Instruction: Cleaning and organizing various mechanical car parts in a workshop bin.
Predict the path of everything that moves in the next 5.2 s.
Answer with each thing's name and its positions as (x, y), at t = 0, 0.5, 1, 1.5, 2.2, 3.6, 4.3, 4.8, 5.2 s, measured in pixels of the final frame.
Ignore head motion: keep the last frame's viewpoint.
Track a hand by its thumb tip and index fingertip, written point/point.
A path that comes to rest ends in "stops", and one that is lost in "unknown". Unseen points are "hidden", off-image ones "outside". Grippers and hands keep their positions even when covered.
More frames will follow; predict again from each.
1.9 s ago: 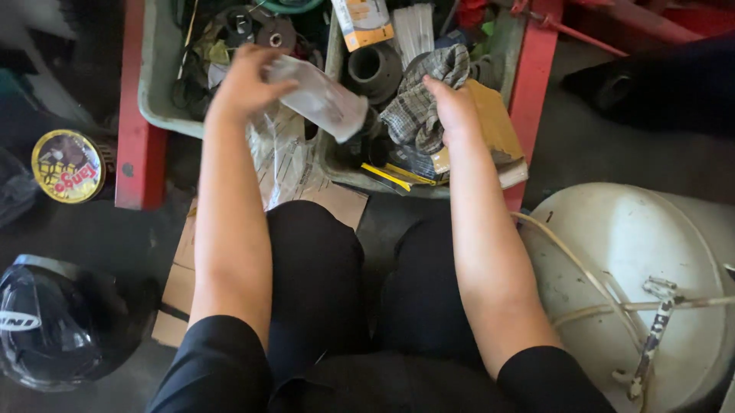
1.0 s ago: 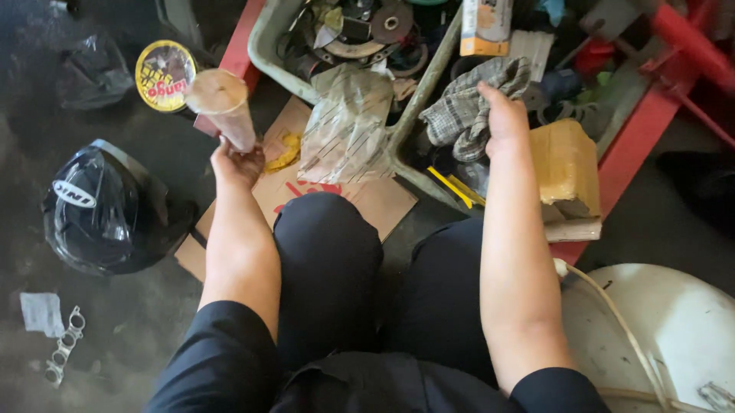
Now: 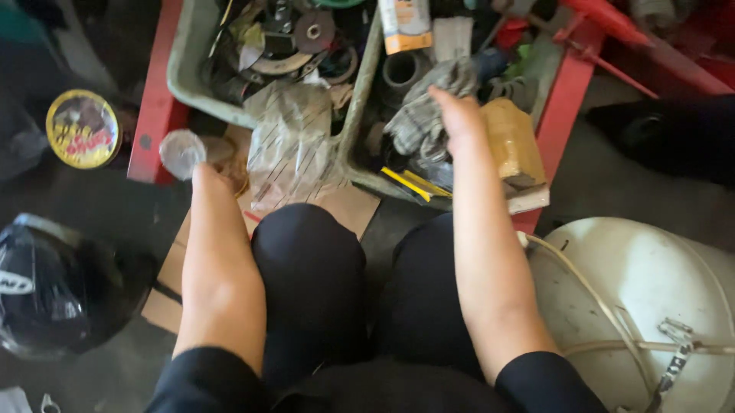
grey checkered rag: (423, 112) (412, 111) (423, 128) stops
bunch of green, red and blue fabric scraps: (517, 41) (517, 41) (517, 41) (517, 41) (517, 41) (522, 44) (498, 62) (485, 57) (471, 51)
left hand: (233, 128)/(245, 138) (344, 79)/(331, 60) (376, 86)/(364, 40) (386, 89)/(369, 49) stops
right hand: (433, 89)/(434, 84) (401, 104)/(414, 80) (411, 108)/(428, 86) (508, 68)/(512, 59) (490, 67)/(494, 38) (513, 59)/(511, 66) (503, 59)/(513, 50) (501, 42)/(507, 21) (499, 47)/(500, 43)

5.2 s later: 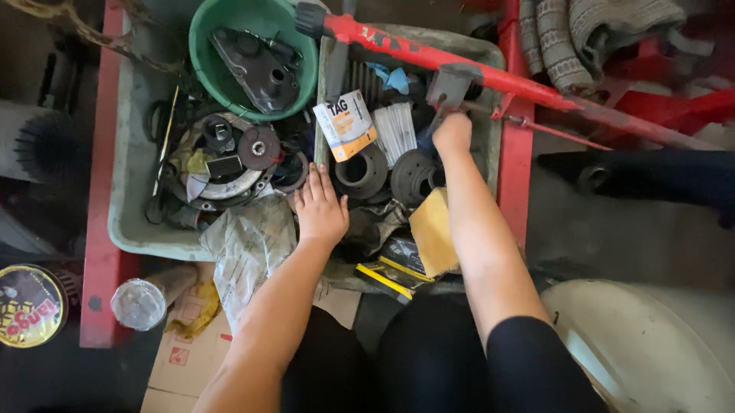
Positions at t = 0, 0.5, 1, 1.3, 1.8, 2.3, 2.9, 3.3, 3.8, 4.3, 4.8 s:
bunch of green, red and blue fabric scraps: (418, 150) (396, 159) (446, 137) (449, 140) (433, 147) (365, 202) (427, 176) (386, 217) (374, 211) (340, 211) (321, 238)
left hand: (345, 197)/(318, 165) (344, 198)/(318, 166) (346, 198)/(319, 166) (346, 198)/(319, 165) (346, 197)/(319, 165) (343, 194)/(316, 162) (342, 194)/(315, 162) (337, 188)/(310, 155) (347, 231)/(339, 179) (338, 220)/(331, 202) (305, 247)/(301, 226)
right hand: (443, 120)/(443, 115) (408, 158)/(407, 142) (400, 97)/(399, 73) (398, 90)/(398, 89) (378, 137)/(378, 135) (376, 205)/(377, 192) (446, 177)/(454, 162) (397, 213)/(407, 201) (398, 201)/(397, 193) (357, 209)/(363, 206) (358, 243)/(351, 197)

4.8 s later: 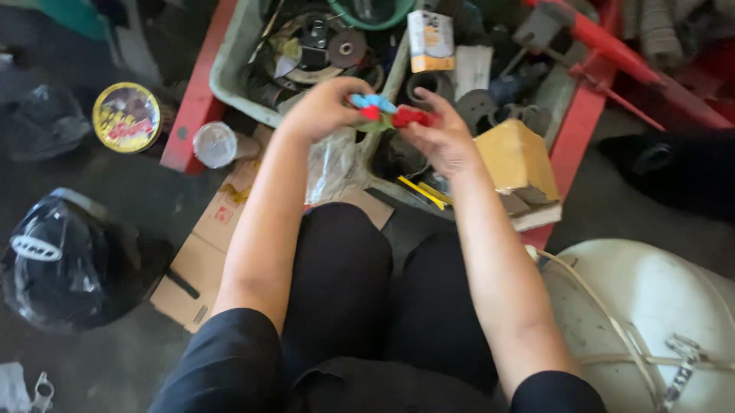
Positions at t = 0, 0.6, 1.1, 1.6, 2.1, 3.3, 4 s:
bunch of green, red and blue fabric scraps: (385, 114) (231, 193) (242, 198) stops
left hand: (369, 121)/(370, 104) (234, 198)/(222, 188) (268, 146)/(255, 140) (391, 90)/(384, 62) (384, 94)/(377, 74) (383, 86)/(378, 67) (377, 87)/(373, 66)
right hand: (415, 125)/(418, 91) (416, 123)/(410, 112) (444, 112)/(440, 107) (457, 112)/(453, 108) (449, 103)/(452, 98) (451, 21)/(449, 11) (448, 85)/(453, 64)

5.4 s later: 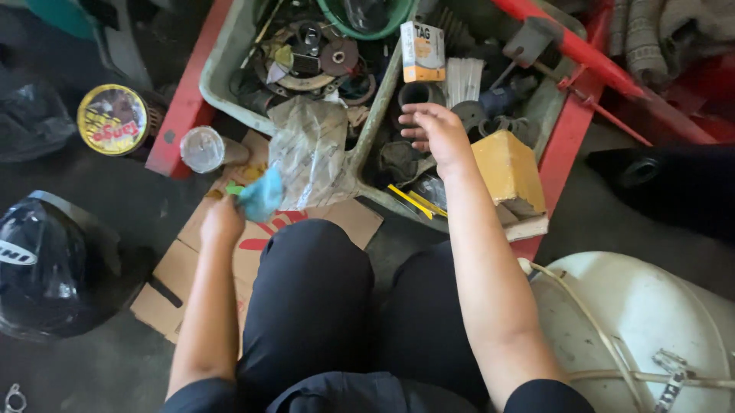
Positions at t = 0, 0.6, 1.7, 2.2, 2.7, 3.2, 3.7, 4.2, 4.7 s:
light blue cloth scrap: (261, 195) hidden (275, 214) (275, 214) hidden hidden hidden hidden hidden
small red scrap: (346, 84) hidden (319, 28) hidden hidden hidden hidden hidden hidden
left hand: (242, 206)/(234, 195) (329, 81)/(333, 75) (312, 55)/(311, 36) (247, 178)/(243, 180) (334, 102)/(335, 96) (340, 97)/(341, 89) (342, 93)/(339, 84) (330, 93)/(347, 80) (361, 93)/(361, 89)
right hand: (418, 114)/(406, 108) (410, 119)/(401, 115) (407, 116)/(397, 113) (401, 120)/(392, 119) (399, 122)/(391, 122) (405, 126)/(397, 123) (407, 126)/(400, 123) (408, 127)/(400, 125) (414, 129)/(406, 126)

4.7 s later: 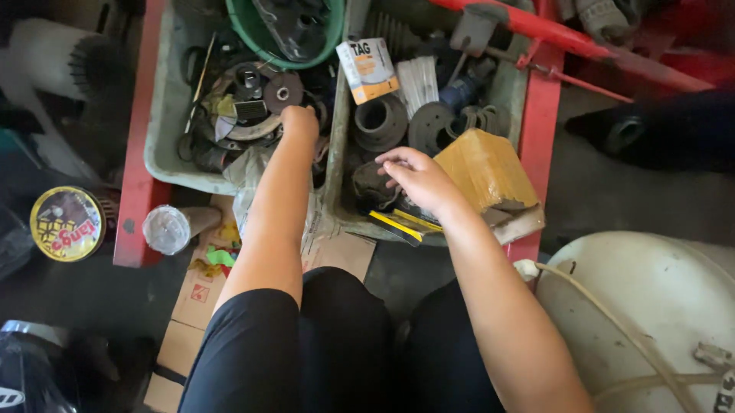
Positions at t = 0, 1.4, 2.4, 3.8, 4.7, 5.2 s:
dark teal cloth scrap: hidden (322, 122) (292, 102) (279, 165) (313, 176) (320, 205)
left hand: (329, 127)/(328, 122) (302, 138)/(309, 129) (299, 106)/(291, 99) (270, 160)/(267, 159) (316, 163)/(309, 160) (297, 202)/(291, 189)
right hand: (386, 166)/(379, 162) (386, 169)/(380, 165) (388, 172)/(381, 167) (301, 154)/(303, 154) (350, 155)/(343, 160) (323, 166)/(306, 168)

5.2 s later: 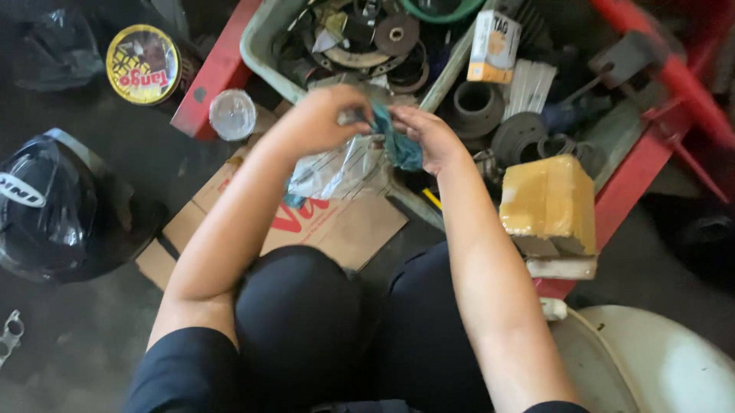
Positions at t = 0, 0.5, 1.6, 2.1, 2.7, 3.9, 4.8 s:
grey checkered rag: (487, 168) (487, 168) (487, 168) (487, 168) (518, 136) (551, 124) (579, 149)
dark teal cloth scrap: (397, 142) (280, 180) (283, 158) stops
left hand: (364, 135)/(365, 119) (256, 199)/(250, 189) (300, 136)/(305, 129) (461, 100)/(453, 86) (435, 95)/(430, 78) (420, 74)/(419, 55) (442, 136)/(443, 133)
right hand: (400, 113)/(380, 109) (385, 148)/(371, 143) (454, 143)/(458, 128) (433, 203)/(438, 182) (447, 182)/(448, 172) (523, 118)/(537, 106) (606, 122)/(595, 116)

